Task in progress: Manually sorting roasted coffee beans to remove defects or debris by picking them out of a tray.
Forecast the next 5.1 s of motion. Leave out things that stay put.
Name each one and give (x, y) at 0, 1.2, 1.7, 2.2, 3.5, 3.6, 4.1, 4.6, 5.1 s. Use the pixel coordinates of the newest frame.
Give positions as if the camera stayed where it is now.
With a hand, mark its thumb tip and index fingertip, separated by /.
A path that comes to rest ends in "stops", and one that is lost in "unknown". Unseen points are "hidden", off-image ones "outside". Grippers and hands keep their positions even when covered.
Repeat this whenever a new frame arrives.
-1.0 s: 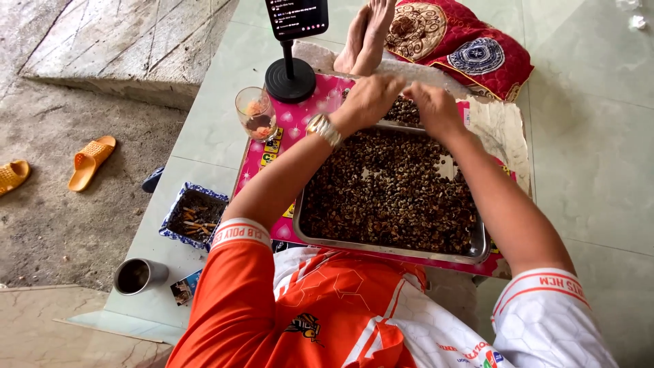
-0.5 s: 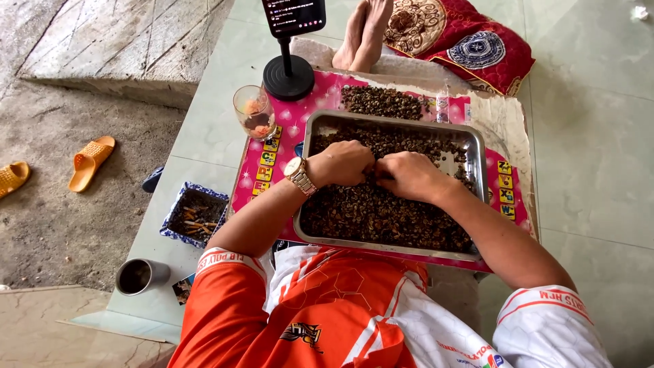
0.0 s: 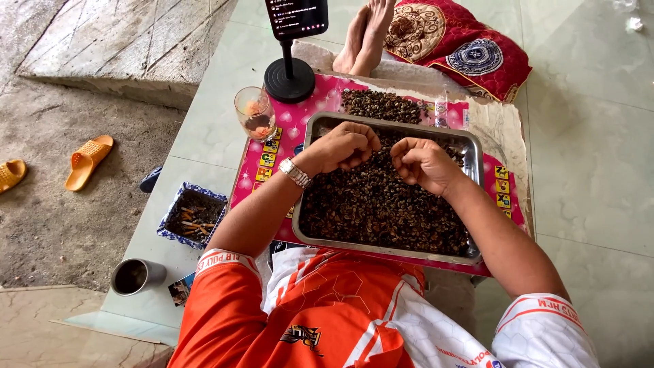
handful of roasted coffee beans: hidden (380, 172) hidden hidden hidden (376, 174) (377, 179) (378, 185) (379, 191)
left hand: (365, 148)/(374, 150) (366, 176)/(365, 169) (378, 169)/(372, 169) (381, 178)/(372, 177) (367, 165)/(368, 158) (365, 174)/(361, 167) (371, 135)/(368, 142) (388, 38)/outside (360, 201)/(365, 184)
right hand: (405, 158)/(395, 154) (381, 180)/(382, 169) (394, 173)/(392, 175) (390, 160)/(387, 168) (382, 173)/(384, 166) (376, 183)/(380, 172) (402, 153)/(399, 158) (429, 54)/(396, 76) (378, 204)/(384, 182)

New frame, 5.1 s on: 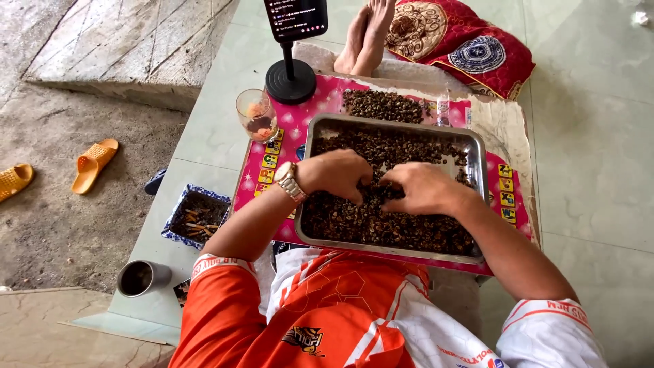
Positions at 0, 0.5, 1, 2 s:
left hand: (360, 202)/(366, 184) (380, 167)/(379, 166) (383, 155)/(372, 156) (376, 158)/(374, 162)
right hand: (378, 204)/(385, 182) (387, 183)/(387, 181) (390, 168)/(390, 166) (384, 186)/(385, 180)

